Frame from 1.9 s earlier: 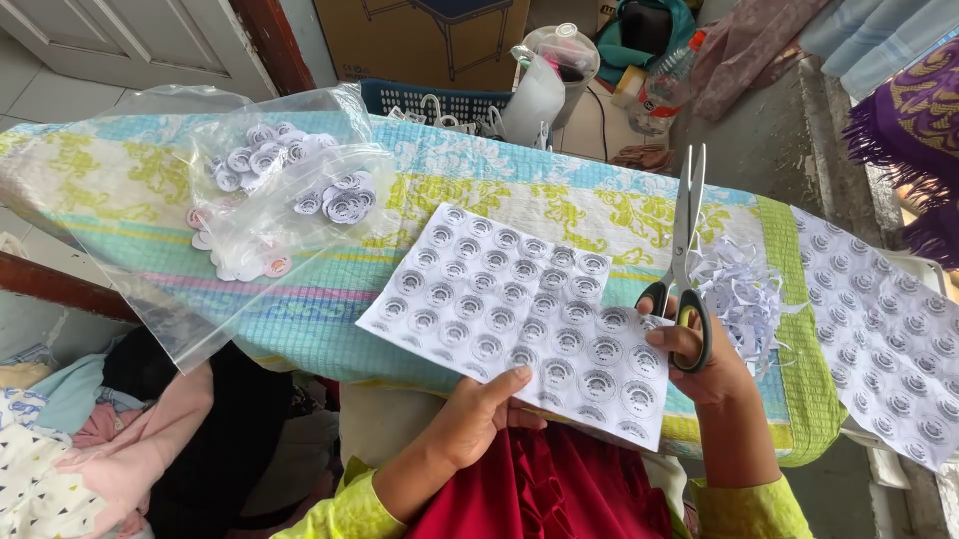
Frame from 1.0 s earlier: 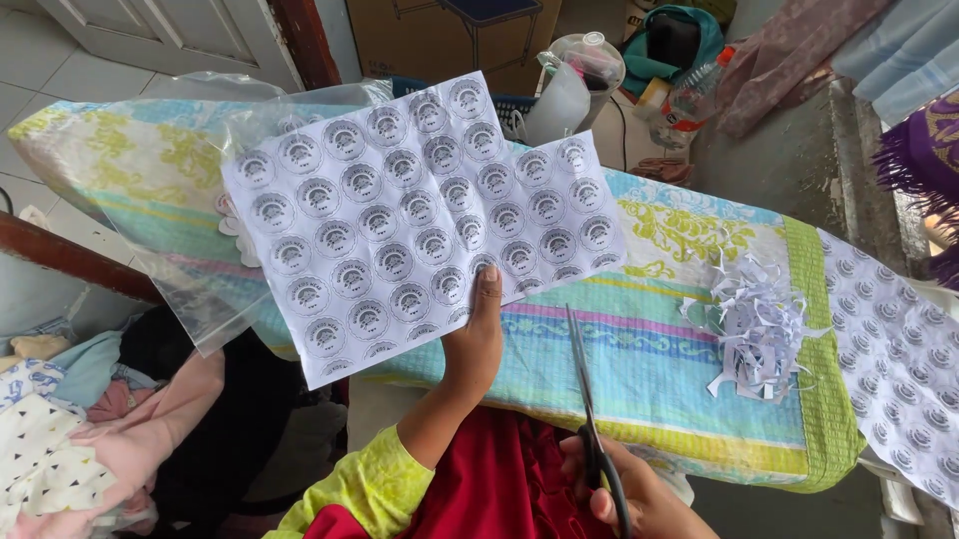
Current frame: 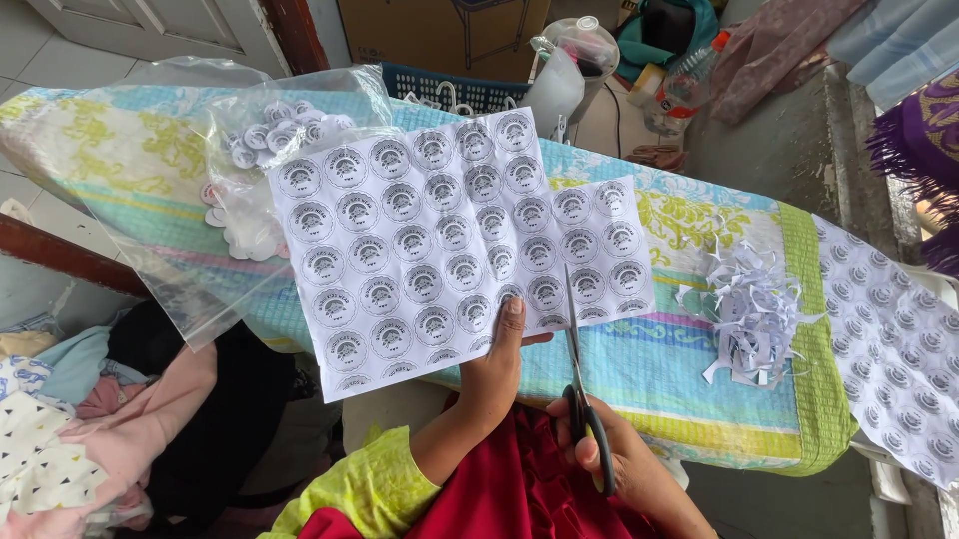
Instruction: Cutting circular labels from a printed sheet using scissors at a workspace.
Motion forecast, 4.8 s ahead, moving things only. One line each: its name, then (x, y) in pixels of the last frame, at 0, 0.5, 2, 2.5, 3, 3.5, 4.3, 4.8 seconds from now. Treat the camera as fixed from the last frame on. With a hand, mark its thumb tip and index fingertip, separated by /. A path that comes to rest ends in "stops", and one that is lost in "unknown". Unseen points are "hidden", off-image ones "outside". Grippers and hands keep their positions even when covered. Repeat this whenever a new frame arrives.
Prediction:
black-handled scissors: (578, 386) (580, 383) (585, 376) (586, 373) (586, 375) (594, 365) stops
large printed label sheet: (437, 252) (443, 254) (453, 265) (453, 266) (450, 268) (467, 275) (465, 277) (462, 281)
small multi-label paper piece: hidden hidden hidden hidden hidden (629, 291) (629, 281) (609, 273)
left hand: (520, 305)/(520, 283) (520, 304)/(518, 318) (536, 322)/(539, 328) (534, 323)/(538, 321) (533, 325)/(541, 327) (547, 340)/(553, 341) (545, 338)/(552, 340) (542, 337)/(549, 332)
right hand: (584, 438)/(549, 417) (584, 437)/(556, 420) (593, 423)/(561, 415) (588, 418)/(564, 419) (589, 417)/(565, 420) (596, 404)/(560, 398) (589, 397)/(567, 403) (590, 397)/(564, 401)

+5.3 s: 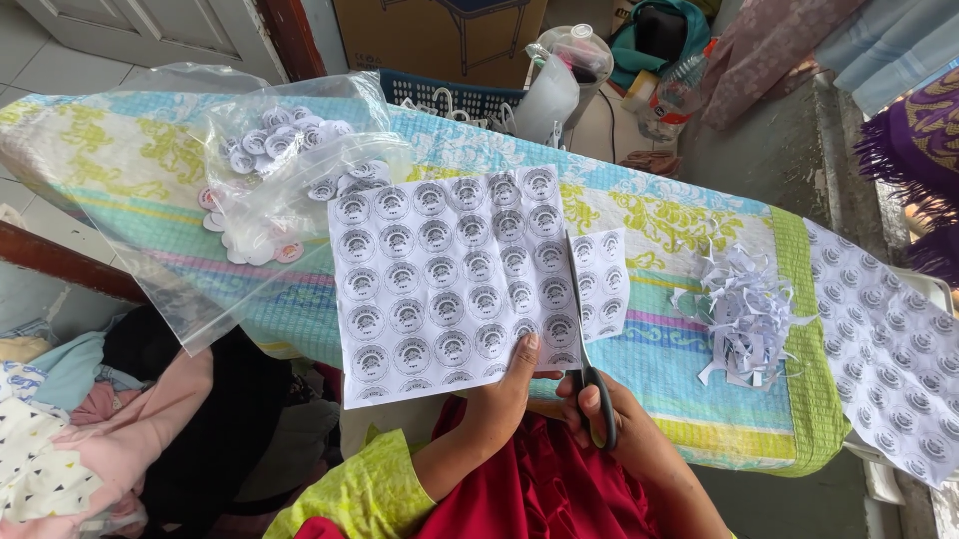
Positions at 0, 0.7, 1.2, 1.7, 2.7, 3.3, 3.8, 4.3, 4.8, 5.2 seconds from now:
black-handled scissors: (583, 359) (578, 361) (572, 371) (664, 398) (655, 396) (655, 396) (652, 398) (651, 399) (744, 331) (701, 288)
large printed label sheet: (457, 284) (457, 287) (437, 272) (402, 273) (441, 293) stops
small multi-label paper piece: (602, 284) (600, 293) (582, 285) (582, 285) (585, 286) (582, 287) (581, 289) (603, 259) (621, 289) (589, 316)
left hand: (537, 346)/(527, 326) (535, 340)/(525, 316) (513, 317)/(513, 300) (429, 319)/(476, 336) (586, 280)/(545, 243) (565, 284)/(551, 249) (550, 265)/(551, 270) (572, 243)/(567, 251) (566, 289)/(569, 295) (571, 327)/(571, 306)
right hand: (589, 387)/(559, 396) (583, 383)/(555, 403) (583, 397)/(546, 419) (651, 432)/(627, 435) (654, 428)/(620, 433) (650, 428)/(618, 436) (644, 432)/(617, 439) (652, 436)/(614, 435) (652, 361)/(652, 332) (638, 351)/(645, 313)

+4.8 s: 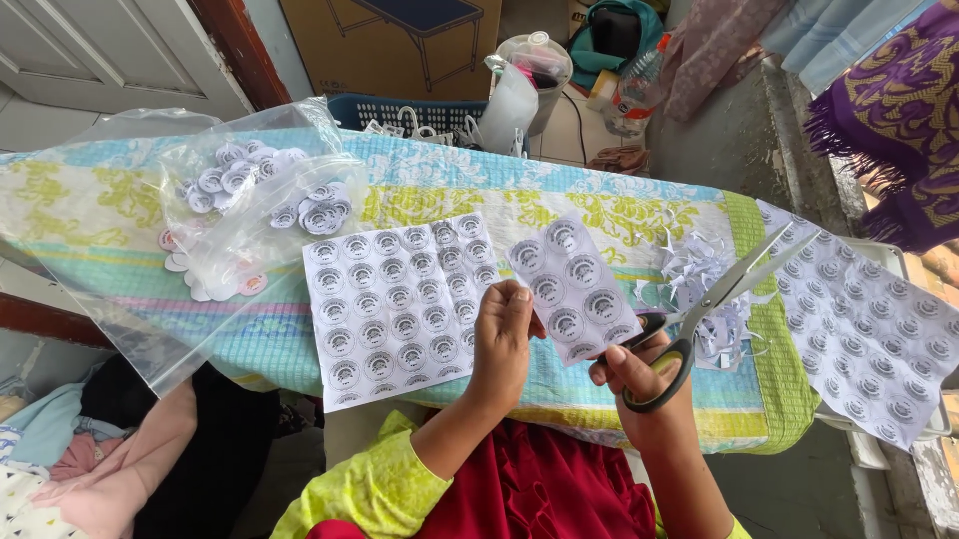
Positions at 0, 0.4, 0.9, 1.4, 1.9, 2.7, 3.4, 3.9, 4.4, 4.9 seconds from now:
black-handled scissors: (694, 316) (654, 278) (588, 365) (555, 390) (557, 387) (557, 388) (557, 382) (559, 382) (561, 383) (570, 380)
small multi-label paper piece: (574, 287) (548, 316) (471, 272) (501, 296) (505, 302) (504, 303) (496, 299) (495, 300) (493, 301) (510, 317)
left hand: (524, 293)/(528, 298) (529, 329)/(530, 309) (468, 304)/(479, 314) (496, 322)/(503, 335) (501, 328)/(507, 312) (498, 329)/(511, 321) (493, 328)/(503, 336) (491, 328)/(496, 337) (491, 329)/(498, 344) (512, 340)/(530, 341)
right hand: (610, 354)/(610, 326) (601, 346)/(605, 308) (572, 426)/(550, 394) (555, 461)/(524, 417) (565, 454)/(525, 418) (569, 453)/(526, 421) (562, 441)/(534, 427) (562, 430)/(542, 432) (562, 427)/(545, 432) (574, 428)/(540, 422)

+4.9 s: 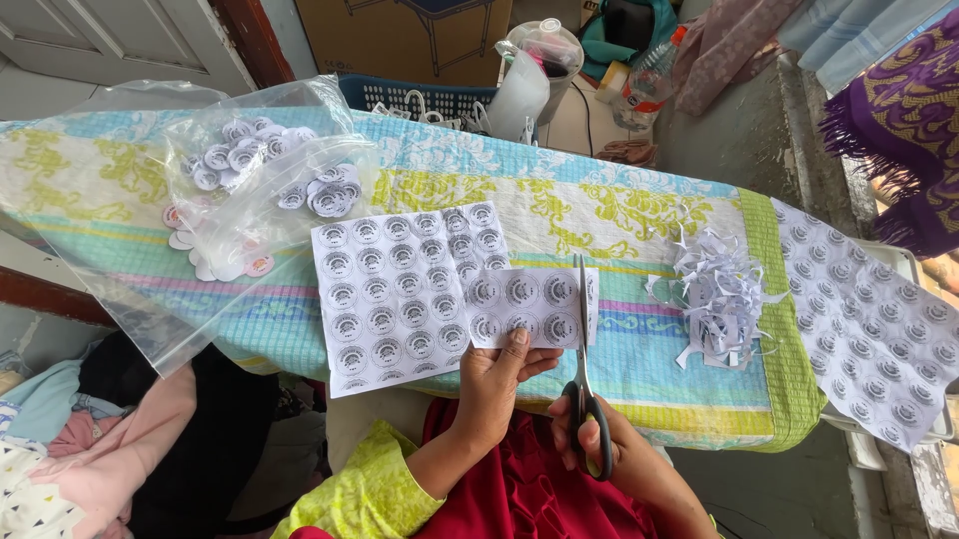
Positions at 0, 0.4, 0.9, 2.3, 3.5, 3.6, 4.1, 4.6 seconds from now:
black-handled scissors: (583, 374) (583, 372) (598, 366) (616, 267) (561, 398) stops
small multi-label paper piece: (524, 308) (523, 307) (508, 303) (488, 303) (523, 309) stops
narrow paper offcut strip: (592, 307) (586, 303) (565, 309) (604, 317) (640, 316) stops
left hand: (526, 332)/(543, 333) (525, 333)/(539, 336) (513, 326)/(528, 318) (459, 309)/(458, 307) (492, 313)/(489, 320) stops
right hand: (588, 423)/(550, 416) (581, 410)/(557, 417) (586, 398)/(573, 410) (615, 300)/(638, 305) (575, 462)/(541, 428) (576, 460)/(542, 429) (573, 457)/(544, 438) (571, 449)/(548, 439)

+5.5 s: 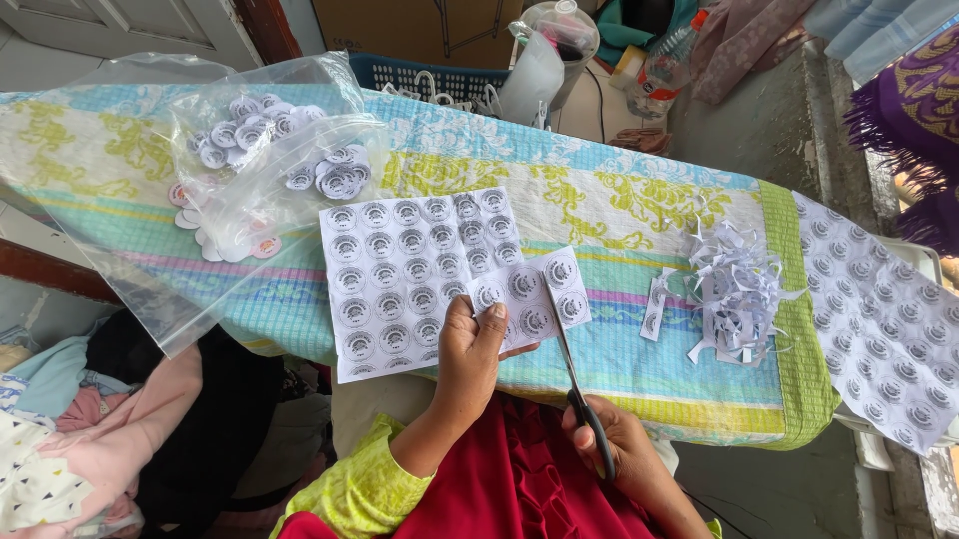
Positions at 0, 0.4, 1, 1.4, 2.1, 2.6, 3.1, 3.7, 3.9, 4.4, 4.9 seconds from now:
black-handled scissors: (574, 385) (575, 384) (582, 377) (580, 374) (597, 367) (612, 367) (610, 371) (605, 378) (594, 395) (578, 407) (581, 402)
small multi-label paper piece: (524, 299) (526, 300) (542, 323) (540, 323) (502, 305) (432, 277) stops
small paper label slip: hidden hidden (591, 332) (589, 330) (550, 311) (550, 311) (556, 312) (547, 286) (542, 283) (550, 303) (556, 318)
left hand: (500, 308)/(498, 311) (501, 310)/(501, 310) (523, 325)/(521, 327) (522, 325)/(524, 318) (488, 308)/(482, 319) (409, 265)/(377, 241) (524, 299)/(544, 261) (548, 295)/(545, 295) (542, 294)/(544, 300) (551, 314)/(552, 314) (560, 326)/(541, 343)
right hand: (580, 430)/(565, 433) (581, 431)/(564, 433) (596, 425)/(556, 420) (590, 420)/(557, 422) (604, 405)/(569, 413) (625, 403)/(579, 417) (619, 409)/(577, 420) (603, 424)/(569, 418) (584, 449)/(562, 416) (580, 461)/(554, 430) (588, 452)/(554, 435)

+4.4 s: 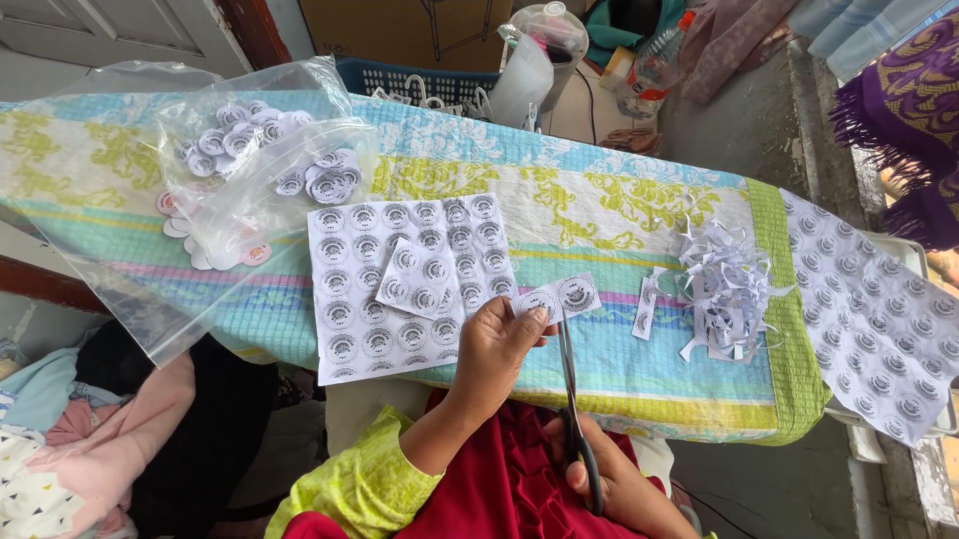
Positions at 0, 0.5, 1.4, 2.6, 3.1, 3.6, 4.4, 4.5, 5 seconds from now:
black-handled scissors: (571, 407) (573, 402) (573, 398) (589, 390) (593, 386) (600, 399) (585, 397) stops
small paper label slip: (539, 304) (546, 319) (540, 321) (491, 301) (468, 290) stops
single square paper label: hidden (586, 312) (581, 312) (563, 301) (569, 303) (574, 303) (571, 327) (569, 328) (563, 325)
left hand: (541, 315)/(542, 315) (551, 327)/(532, 344) (545, 325)/(539, 339) (494, 308)/(482, 317) (567, 336)/(567, 300) (565, 298)/(571, 293) (580, 337)/(572, 344) (578, 339)/(570, 344) (572, 335)/(567, 339)
right hand: (573, 462)/(548, 431) (580, 452)/(548, 436) (578, 442)/(554, 438) (585, 425)/(564, 430) (593, 425)/(566, 427) (589, 452)/(565, 426) (588, 448)/(550, 425) stops

